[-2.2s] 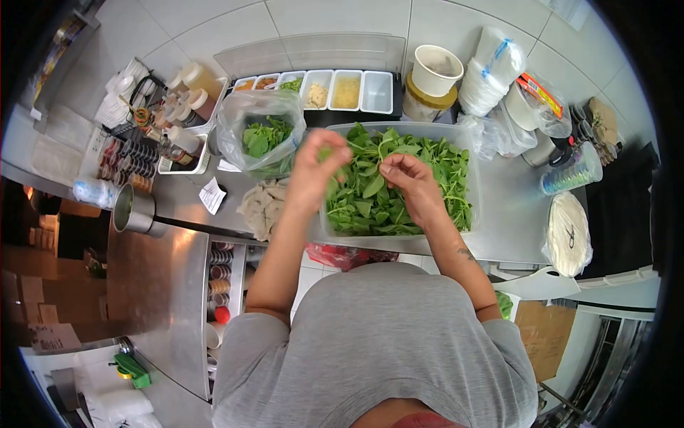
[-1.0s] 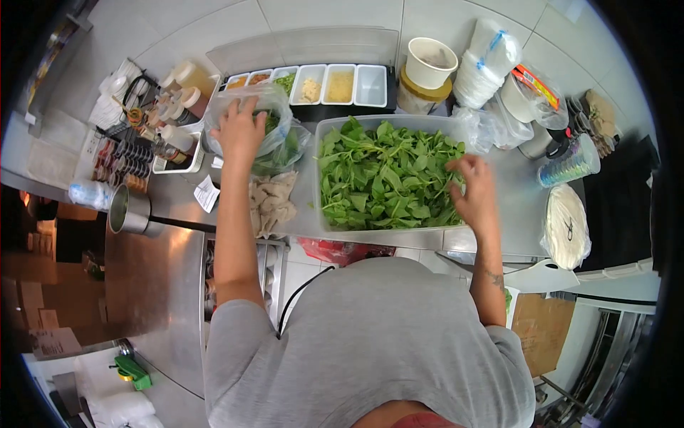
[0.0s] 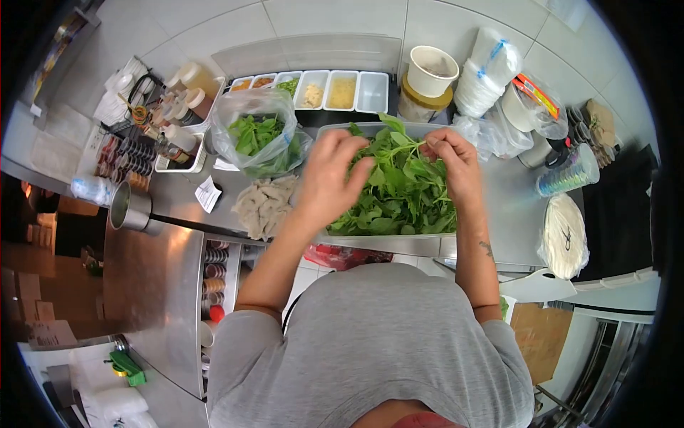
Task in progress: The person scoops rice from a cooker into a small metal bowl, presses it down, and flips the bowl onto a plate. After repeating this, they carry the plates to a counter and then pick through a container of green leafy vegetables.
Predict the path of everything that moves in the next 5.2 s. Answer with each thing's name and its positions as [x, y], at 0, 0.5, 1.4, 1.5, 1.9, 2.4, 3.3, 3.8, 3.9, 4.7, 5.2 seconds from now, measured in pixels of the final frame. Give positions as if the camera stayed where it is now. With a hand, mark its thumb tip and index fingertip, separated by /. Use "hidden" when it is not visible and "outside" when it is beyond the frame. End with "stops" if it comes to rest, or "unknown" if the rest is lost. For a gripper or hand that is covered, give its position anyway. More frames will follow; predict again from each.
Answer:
long leafy green sprig: [398, 148] [396, 158] [378, 169] [386, 160] [389, 167] [380, 154] [433, 171] hidden hidden hidden hidden
small leafy green sprig: hidden hidden hidden hidden hidden hidden hidden hidden [421, 172] [415, 152] hidden
left hand: [367, 162]/[365, 147] [377, 170]/[380, 160] [355, 178]/[361, 187] [358, 197]/[360, 205] [380, 170]/[380, 161] [340, 136]/[344, 136] [304, 116]/[305, 113] [324, 140]/[327, 137] [394, 197]/[396, 192] [402, 149]/[403, 145] [363, 148]/[365, 144]
right hand: [434, 140]/[426, 144] [421, 159]/[419, 160] [398, 159]/[396, 164] [414, 149]/[410, 153] [400, 164]/[401, 164] [405, 160]/[404, 163] [456, 173]/[457, 172] [437, 184]/[437, 175] [438, 175]/[439, 167] [426, 158]/[428, 154] [442, 170]/[441, 157]

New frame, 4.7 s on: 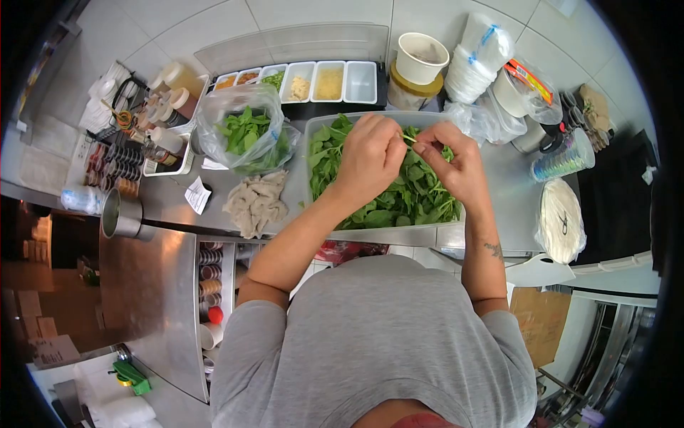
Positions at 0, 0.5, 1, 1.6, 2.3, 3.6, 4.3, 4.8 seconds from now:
wilted leafy green sprig: hidden hidden [384, 161] [424, 119] [384, 149] [391, 200] hidden hidden
left hand: [394, 139]/[396, 135] [353, 140]/[355, 136] [379, 176]/[375, 172] [336, 157]/[338, 155] [379, 161]/[375, 135] [378, 216]/[374, 207] [361, 176]/[359, 170] [339, 153]/[338, 149]
right hand: [420, 147]/[421, 143] [436, 158]/[434, 145] [393, 159]/[387, 148] [427, 98]/[421, 95] [394, 138]/[388, 133] [403, 200]/[408, 198] [394, 183]/[392, 172] [391, 176]/[389, 164]

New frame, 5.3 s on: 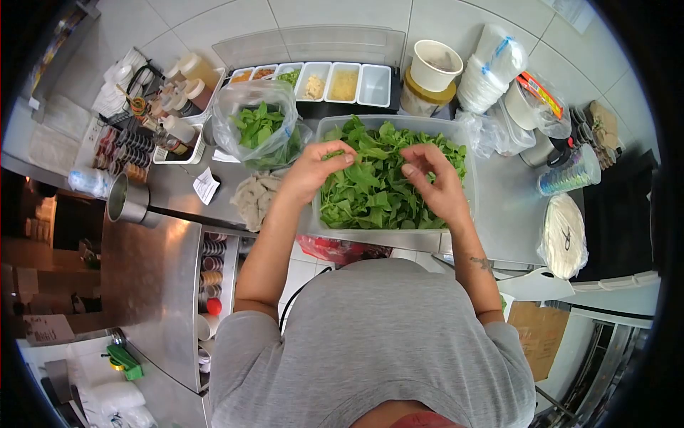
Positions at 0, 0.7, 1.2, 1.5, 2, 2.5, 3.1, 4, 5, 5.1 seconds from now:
leafy green sprig: hidden hidden [361, 169] [372, 169] [377, 176] [384, 195] hidden hidden hidden hidden
thick-stemmed leafy green sprig: hidden hidden hidden hidden hidden hidden [366, 142] [389, 148] [365, 161] [377, 169]
left hand: [352, 159]/[356, 161] [319, 161]/[323, 163] [356, 168]/[354, 139] [362, 167]/[360, 156] [358, 169]/[361, 160] [358, 176]/[364, 177] [345, 137]/[341, 128] [367, 152]/[365, 135] [346, 153]/[350, 151] [362, 178]/[362, 175]
right hand: [406, 170]/[407, 162] [354, 186]/[345, 174] [367, 170]/[364, 159] [385, 168]/[378, 153] [388, 159]/[388, 159] [406, 191]/[405, 189] [386, 145]/[384, 140] [413, 140]/[412, 142] [381, 150]/[384, 159] [387, 145]/[391, 155]

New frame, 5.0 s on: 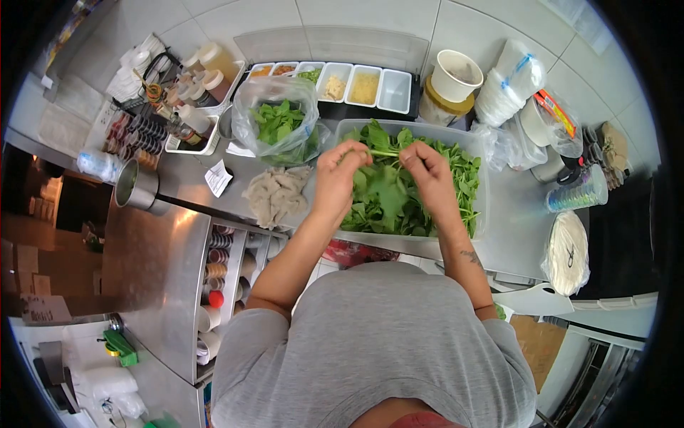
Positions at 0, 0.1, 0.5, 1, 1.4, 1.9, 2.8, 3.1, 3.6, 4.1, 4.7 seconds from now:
thick-stemmed leafy green sprig: [385, 166] [396, 175] [392, 178] [386, 176] [393, 169] [392, 196] hidden hidden hidden hidden hidden
bunch of leafy greens: hidden hidden hidden hidden hidden hidden [409, 169] [423, 142] [399, 142] [421, 139] [421, 139]
left hand: [368, 157]/[371, 155] [381, 183]/[382, 180] [362, 160]/[358, 156] [382, 173]/[381, 171] [386, 178]/[383, 163] [385, 202]/[387, 193] [294, 113]/[291, 100] [337, 157]/[340, 153] [365, 152]/[365, 151] [394, 171]/[397, 164] [415, 186]/[417, 184]
right hand: [402, 156]/[404, 166] [408, 152]/[411, 162] [405, 169]/[408, 171] [391, 178]/[395, 177] [400, 162]/[406, 173] [400, 196]/[399, 203] [409, 187]/[403, 172] [438, 142]/[443, 133] [398, 155]/[393, 134] [393, 178]/[390, 178] [425, 182]/[427, 183]

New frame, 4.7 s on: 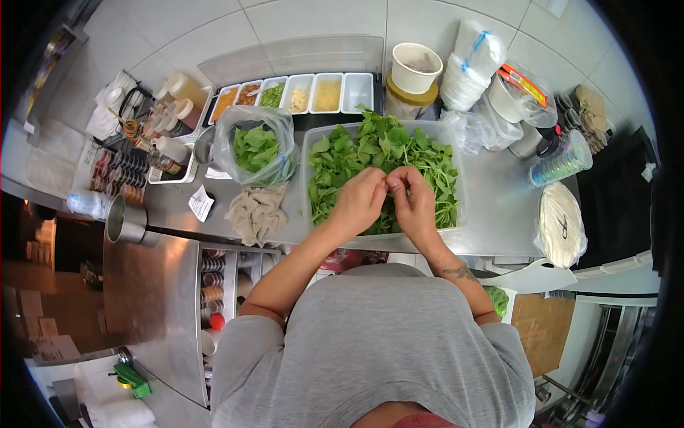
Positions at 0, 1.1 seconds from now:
left hand: [382, 183]/[385, 181] [336, 172]/[336, 160]
right hand: [391, 178]/[394, 179] [386, 166]/[385, 157]

